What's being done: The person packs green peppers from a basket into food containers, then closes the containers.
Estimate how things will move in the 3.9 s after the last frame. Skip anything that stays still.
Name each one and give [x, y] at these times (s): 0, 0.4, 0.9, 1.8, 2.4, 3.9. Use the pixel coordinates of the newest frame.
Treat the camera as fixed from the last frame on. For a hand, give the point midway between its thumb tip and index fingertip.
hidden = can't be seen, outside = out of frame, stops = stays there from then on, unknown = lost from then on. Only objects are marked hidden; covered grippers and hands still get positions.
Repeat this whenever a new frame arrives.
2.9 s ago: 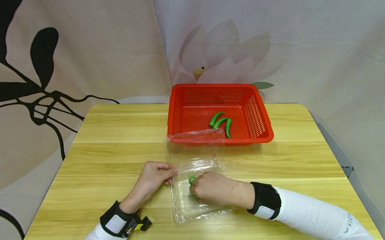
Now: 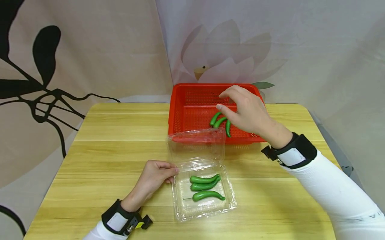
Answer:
green pepper: [228, 129] [228, 129] [228, 129] [228, 129] [238, 130] [227, 94]
right hand: [217, 103] [221, 96] [223, 105] [223, 123] [228, 125] [226, 98]

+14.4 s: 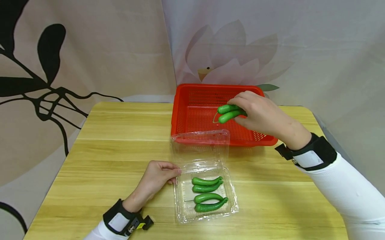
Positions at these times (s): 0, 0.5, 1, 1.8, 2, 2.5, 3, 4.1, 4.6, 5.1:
pair of green peppers: [230, 113] [227, 122] [223, 136] [215, 165] [213, 171] [208, 185] [207, 187] [213, 187] stops
right hand: [230, 114] [227, 123] [223, 136] [212, 166] [210, 171] [205, 185] [205, 189] [205, 186] [218, 167] [233, 135]

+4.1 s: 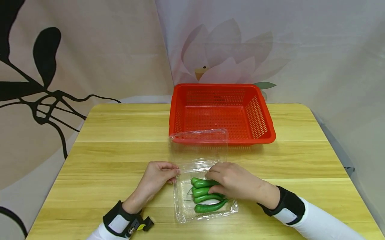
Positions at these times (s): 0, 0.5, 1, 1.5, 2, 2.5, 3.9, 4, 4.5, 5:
clear plastic clamshell container: [203, 178] [203, 178] [206, 178] [206, 177] [208, 178] [212, 181] [211, 174] stops
left hand: [177, 171] [178, 170] [180, 169] [181, 167] [181, 164] [182, 163] [180, 169] [181, 172] [184, 185] [185, 183]
right hand: [205, 186] [216, 166] [231, 134] [228, 134] [232, 142] [238, 165] [235, 194] [235, 194] [235, 195] [242, 181]

